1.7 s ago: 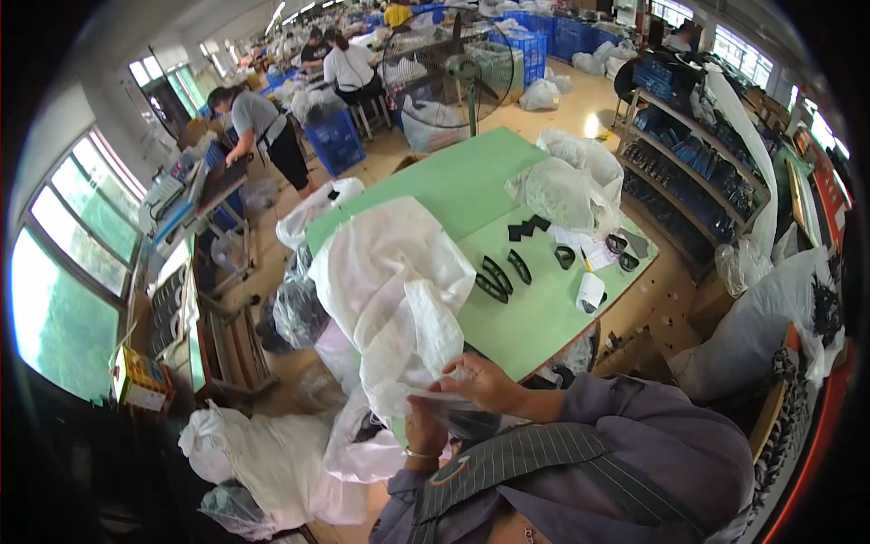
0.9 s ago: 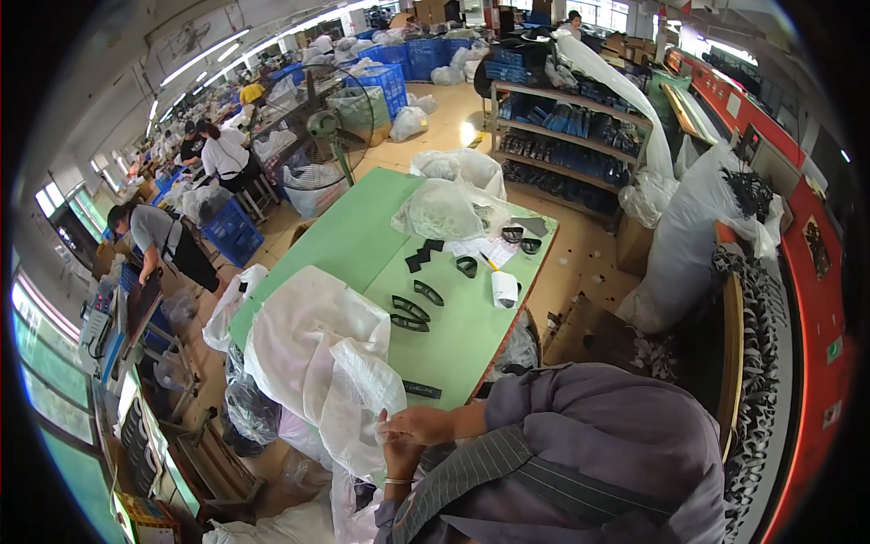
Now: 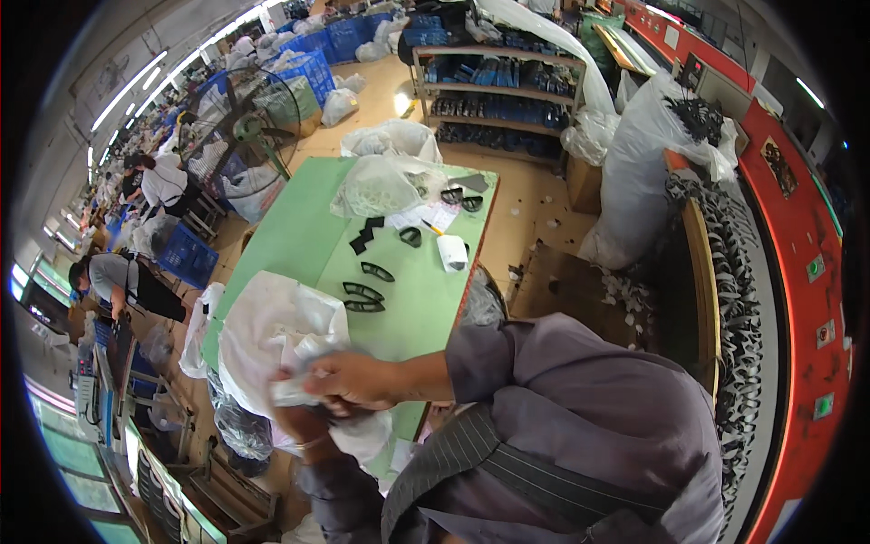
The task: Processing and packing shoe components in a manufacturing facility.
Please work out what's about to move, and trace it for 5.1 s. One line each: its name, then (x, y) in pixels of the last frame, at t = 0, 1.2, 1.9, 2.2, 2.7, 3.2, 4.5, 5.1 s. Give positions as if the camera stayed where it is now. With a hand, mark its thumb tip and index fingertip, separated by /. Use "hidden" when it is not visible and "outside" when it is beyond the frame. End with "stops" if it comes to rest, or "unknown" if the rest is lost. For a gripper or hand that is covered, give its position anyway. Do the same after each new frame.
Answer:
clear plastic bag of dark pieces: (296, 392) hidden (422, 448) (426, 445) (411, 435) (323, 357) (343, 325) (343, 325)
yellow pen: (434, 227) (434, 227) (434, 227) (434, 227) (434, 227) (432, 230) (450, 230) (453, 236)
white label sheet: (453, 252) (453, 252) (453, 252) (453, 252) (453, 252) (453, 252) (424, 262) (421, 263)
left hand: (280, 392)/(283, 375) (345, 435)/(338, 424) (385, 442)/(386, 436) (394, 438)/(398, 434) (383, 461)/(385, 458) (338, 376)/(330, 371) (444, 268)/(426, 259) (443, 267)/(427, 256)
right hand: (304, 380)/(317, 394) (352, 441)/(351, 436) (400, 446)/(395, 440) (400, 441)/(397, 433) (372, 311)/(375, 308) (440, 237)/(445, 231) (452, 240)/(448, 242) (447, 252)/(457, 249)

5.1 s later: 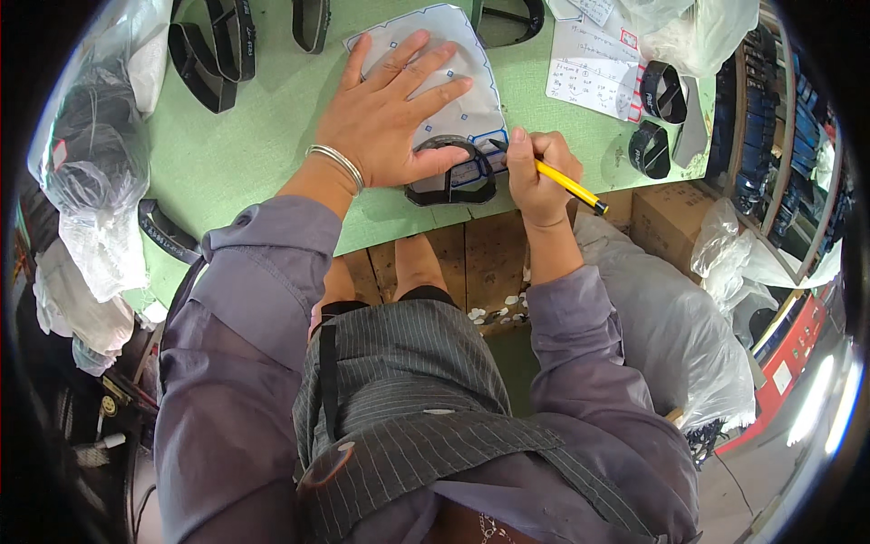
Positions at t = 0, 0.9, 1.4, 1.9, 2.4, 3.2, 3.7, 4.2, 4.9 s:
yellow pen: (557, 178) (570, 178) (569, 176) (570, 185) (565, 183) (565, 183) (568, 181) (569, 182) (576, 179)
right hand: (507, 132)/(525, 156) (519, 130)/(531, 157) (520, 131)/(532, 158) (531, 140)/(542, 167) (520, 139)/(532, 165) (522, 136)/(533, 164) (525, 136)/(536, 164) (525, 137)/(535, 163) (524, 135)/(531, 155)

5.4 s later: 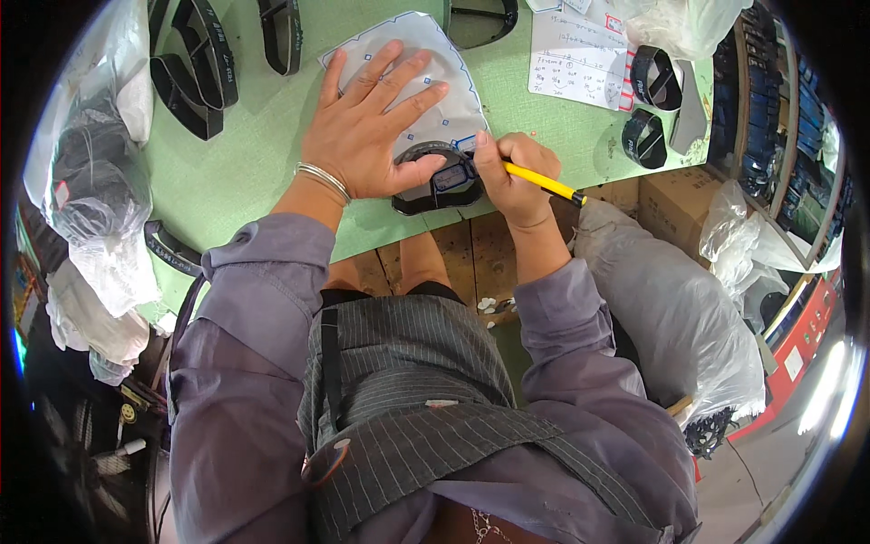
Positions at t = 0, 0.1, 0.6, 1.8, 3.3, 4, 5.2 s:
yellow pen: (531, 177) (531, 176) (535, 176) (539, 195) (554, 189) (552, 196) (568, 99)
right hand: (473, 137)/(500, 162) (475, 136)/(501, 162) (480, 134)/(502, 159) (490, 152)/(511, 180) (507, 143)/(521, 170) (502, 152)/(522, 179) (532, 122)/(561, 113)

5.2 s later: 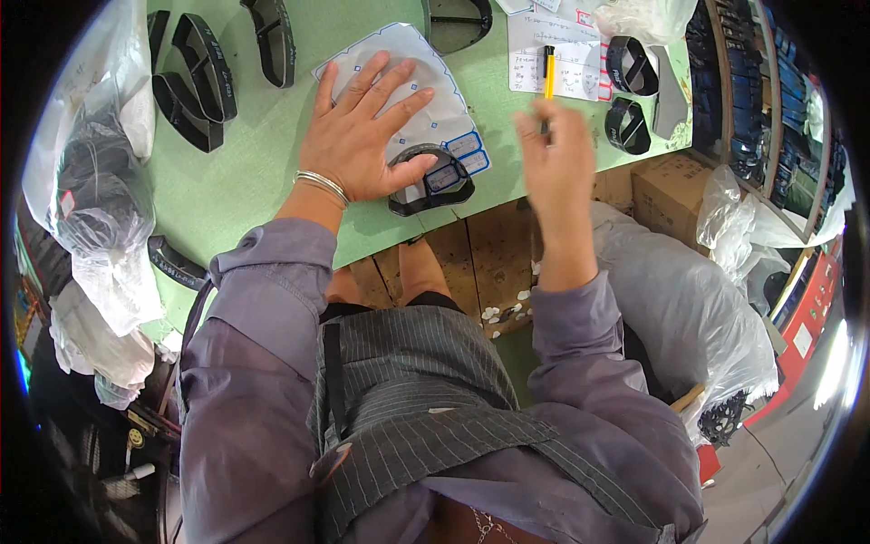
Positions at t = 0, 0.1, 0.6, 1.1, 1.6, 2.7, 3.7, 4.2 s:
clear plastic bag of dark pieces: (105, 193) (105, 193) (105, 193) (105, 193) (105, 193) (105, 193) (106, 175) (149, 115)
white label sheet: (401, 103) (400, 104) (398, 100) (390, 101) (385, 100) (426, 86) (479, 127) (479, 127)
left hand: (428, 156)/(430, 94) (427, 156)/(429, 93) (426, 154)/(429, 93) (422, 154)/(428, 96) (423, 158)/(425, 97) (442, 161)/(433, 86) (120, 198)/(89, 226) (128, 305)/(108, 300)
right hand: (515, 118)/(543, 109) (478, 138)/(503, 118) (472, 151)/(468, 130) (466, 151)/(459, 130) (467, 151)/(463, 142) (490, 155)/(490, 142) (87, 158)/(108, 130) (142, 67)/(173, 50)

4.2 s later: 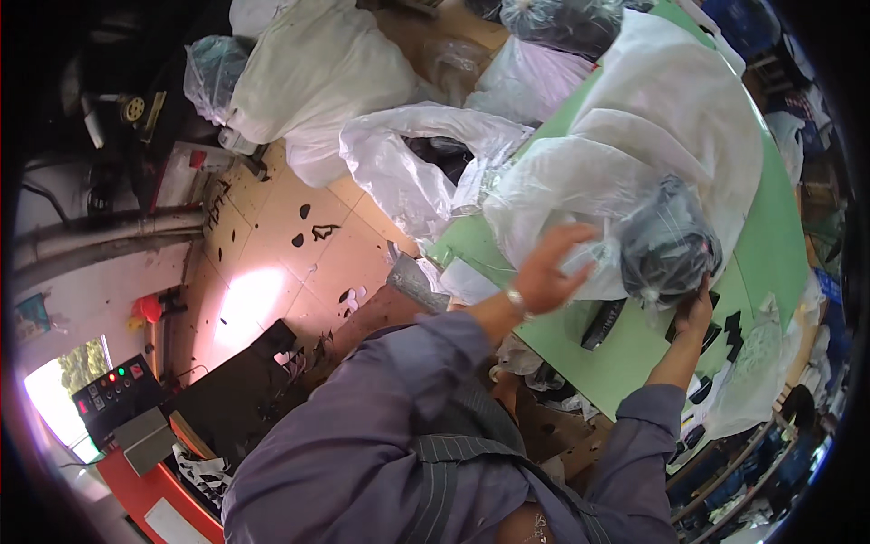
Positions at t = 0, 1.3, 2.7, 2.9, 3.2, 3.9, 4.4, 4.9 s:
clear plastic bag of dark pieces: (666, 248) (414, 146) hidden hidden hidden hidden hidden hidden
black curved cutting die: (602, 322) (602, 322) (602, 322) (602, 322) (534, 398) outside outside outside
white woven sack: (646, 150) (646, 150) (711, 239) (720, 231) (649, 280) hidden hidden hidden
pinkish-white open sack: (421, 163) (423, 188) (466, 346) (466, 346) hidden hidden hidden hidden
left hand: (581, 266)/(583, 230) (421, 273)/(425, 262) (664, 138)/(644, 126) (620, 153)/(641, 140) (522, 390)/(520, 360) outside outside outside
right hand: (707, 273)/(695, 264) (462, 247)/(463, 236) (504, 481)/(505, 478) (494, 473)/(494, 471) (446, 483)/(446, 477) outside outside (223, 539)/(218, 537)

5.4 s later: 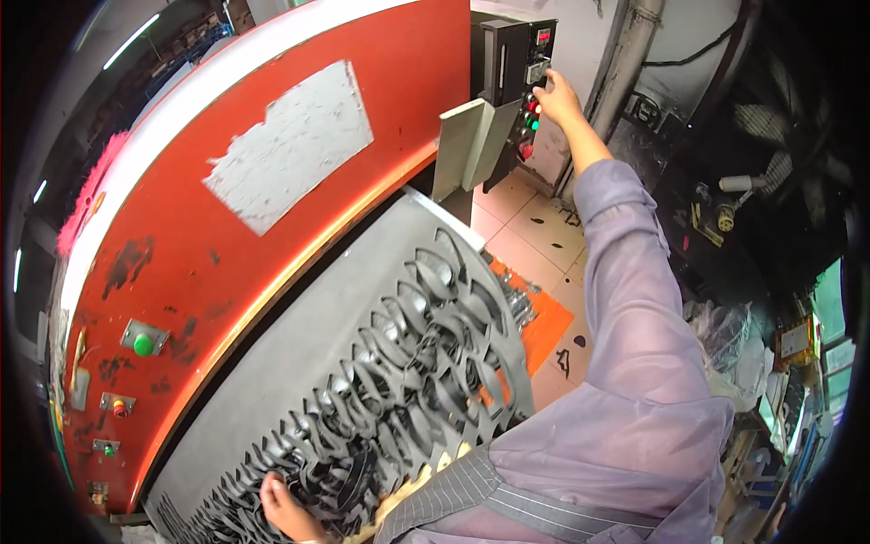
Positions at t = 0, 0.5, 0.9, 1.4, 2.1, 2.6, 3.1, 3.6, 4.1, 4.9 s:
black curved cutting die: (356, 483) (356, 483) (356, 483) (356, 483) (356, 483) (356, 483) (356, 483) (351, 478) (236, 484) (191, 479)
grey material sheet with cutouts: (347, 381) (345, 383) (337, 381) (333, 387) (331, 389) (321, 393) (289, 412) (256, 452) stops
left hand: (282, 483)/(279, 477) (260, 445)/(268, 448) (243, 453)/(248, 452) (257, 432)/(263, 436) (261, 422)/(267, 426) (263, 426)/(275, 431) (304, 501)/(295, 487) outside outside outside
right hand: (533, 89)/(546, 72) (540, 60)/(546, 40) (549, 61)/(543, 40) (541, 54)/(539, 38) (408, 221)/(429, 219) (416, 227)/(441, 202) (334, 431)/(324, 414) (363, 484)/(344, 467) (246, 488)/(227, 475) (231, 506)/(207, 497)

